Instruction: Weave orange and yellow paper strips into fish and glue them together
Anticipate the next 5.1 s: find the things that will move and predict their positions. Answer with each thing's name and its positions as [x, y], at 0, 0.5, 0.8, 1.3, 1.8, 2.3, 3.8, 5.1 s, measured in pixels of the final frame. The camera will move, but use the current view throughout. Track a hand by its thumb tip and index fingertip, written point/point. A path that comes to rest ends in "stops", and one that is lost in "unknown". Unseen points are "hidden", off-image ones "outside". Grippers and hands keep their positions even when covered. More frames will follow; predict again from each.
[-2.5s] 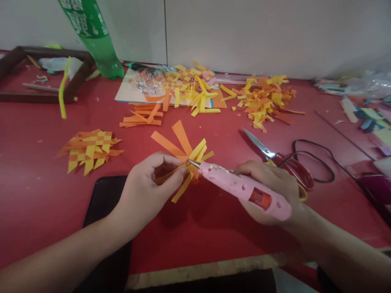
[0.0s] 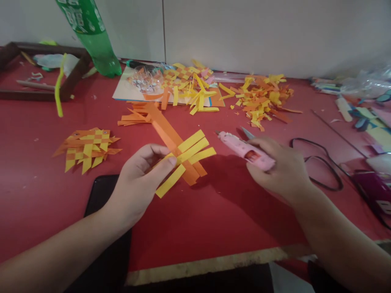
orange and yellow partly woven paper strips: [183, 158] [206, 190] [207, 194] [209, 204] [207, 193] [208, 190] [210, 189] [209, 186]
pink hot glue gun: [246, 151] [234, 156] [233, 152] stops
left hand: [176, 157]/[167, 159] [200, 189]/[194, 186] [201, 195]/[197, 189] [198, 208]/[205, 206] [202, 198]/[209, 185] [201, 194]/[208, 193] [205, 200]/[208, 194] [209, 197]/[204, 190]
right hand: [250, 158]/[246, 148] [248, 168]/[239, 162] [244, 192]/[222, 181] [219, 197]/[217, 190] [227, 206]/[211, 211] [222, 204]/[216, 203] [222, 186]/[237, 189] [225, 187]/[239, 183]

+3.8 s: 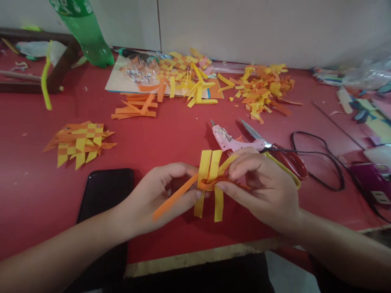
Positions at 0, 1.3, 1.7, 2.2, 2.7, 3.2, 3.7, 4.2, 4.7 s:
orange and yellow partly woven paper strips: [208, 182] [207, 180] [208, 178] [207, 178] [205, 177] [204, 174] [203, 172] [202, 177] [208, 187]
left hand: [203, 193]/[206, 187] [207, 190]/[202, 184] [207, 185]/[205, 185] [206, 185]/[203, 185] [205, 181]/[194, 186] [200, 179]/[191, 181] [201, 180]/[193, 179] [202, 184]/[195, 191] [210, 200]/[208, 204]
right hand: [220, 180]/[235, 182] [223, 180]/[237, 176] [224, 179]/[239, 174] [224, 178]/[241, 171] [224, 182]/[241, 163] [227, 172]/[242, 162] [226, 173]/[242, 163] [218, 196]/[243, 152] [215, 190]/[226, 167]

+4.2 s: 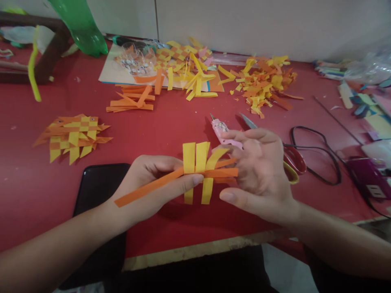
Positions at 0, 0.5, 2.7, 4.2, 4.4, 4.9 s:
orange and yellow partly woven paper strips: [200, 172] [207, 181] [189, 152] [190, 155] [192, 153] [185, 147]
pink hot glue gun: [229, 138] [229, 138] [258, 169] [242, 172] [244, 170] [240, 171]
left hand: [201, 179]/[194, 186] [209, 194]/[206, 199] [183, 153]/[186, 147] [187, 161]/[188, 151] [184, 156]/[186, 149] [174, 146]/[176, 140]
right hand: [217, 190]/[244, 144] [214, 185]/[226, 160] [239, 168]/[236, 156] [237, 171]/[240, 174] [240, 168]/[241, 171] [239, 171]/[240, 173]

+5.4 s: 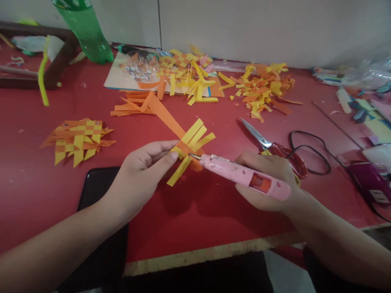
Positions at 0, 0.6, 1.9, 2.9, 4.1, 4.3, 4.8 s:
orange and yellow partly woven paper strips: [188, 151] [187, 149] [201, 162] [202, 168] stops
pink hot glue gun: [241, 175] [238, 172] [223, 149] stops
left hand: [179, 152]/[181, 145] [179, 152]/[180, 148] [197, 166]/[204, 157] [199, 176]/[193, 170] [201, 173]/[184, 148] [201, 171]/[183, 148] [203, 176]/[183, 147]
right hand: [241, 173]/[244, 178] [240, 172]/[242, 174] [214, 173]/[213, 177] [209, 182]/[209, 186] [215, 172]/[219, 172] [214, 171]/[223, 173] [215, 174]/[228, 178]

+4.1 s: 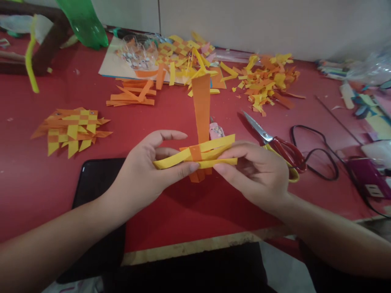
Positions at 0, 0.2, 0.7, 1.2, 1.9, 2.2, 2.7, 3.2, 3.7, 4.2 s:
orange and yellow partly woven paper strips: [200, 156] [201, 156] [202, 158] [197, 158] [202, 151] [205, 158] [208, 169] [208, 172] [203, 176] [202, 165]
left hand: [201, 165]/[183, 140] [202, 163]/[182, 140] [203, 168]/[183, 139] [199, 165]/[167, 158] [189, 150]/[185, 140] [196, 157]/[188, 150] [205, 172]/[195, 164] [205, 173]/[201, 160] [199, 170]/[199, 177] [201, 156]/[194, 167]
right hand: [215, 164]/[219, 164] [214, 163]/[224, 166] [216, 166]/[229, 170] [218, 167]/[239, 161] [221, 158]/[237, 148] [216, 171]/[240, 153] [226, 168]/[234, 173] [224, 167]/[239, 177] [216, 174]/[229, 171] [214, 169]/[226, 147]

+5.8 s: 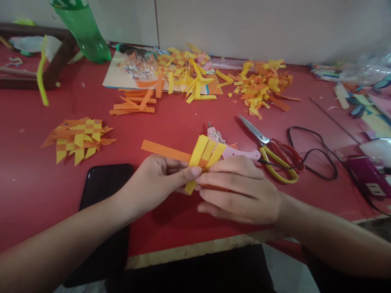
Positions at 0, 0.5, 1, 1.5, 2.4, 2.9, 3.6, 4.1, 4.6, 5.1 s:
orange and yellow partly woven paper strips: [200, 164] [189, 155] [190, 154] [192, 155] [192, 155] [191, 154] [189, 152] [187, 149] [188, 151] [208, 201]
pink hot glue gun: [225, 148] [226, 151] [261, 156] [240, 176] [248, 175] [247, 176] [245, 174] [242, 174] [232, 141] [227, 135]
left hand: [207, 173]/[205, 177] [191, 158]/[186, 164] [191, 161]/[186, 159] [186, 159]/[181, 155] [186, 159]/[184, 157] [186, 158]/[183, 155] [185, 155]/[179, 151] [183, 152]/[176, 148] [182, 151]/[178, 148] [204, 195]/[204, 195]
right hand: [204, 202]/[207, 200] [243, 159]/[229, 146] [243, 169]/[243, 150] [234, 177]/[232, 167] [243, 170]/[244, 172] [241, 173]/[245, 176] [241, 173]/[246, 175] [243, 173]/[246, 177] [241, 152]/[238, 140] [223, 168]/[218, 159]

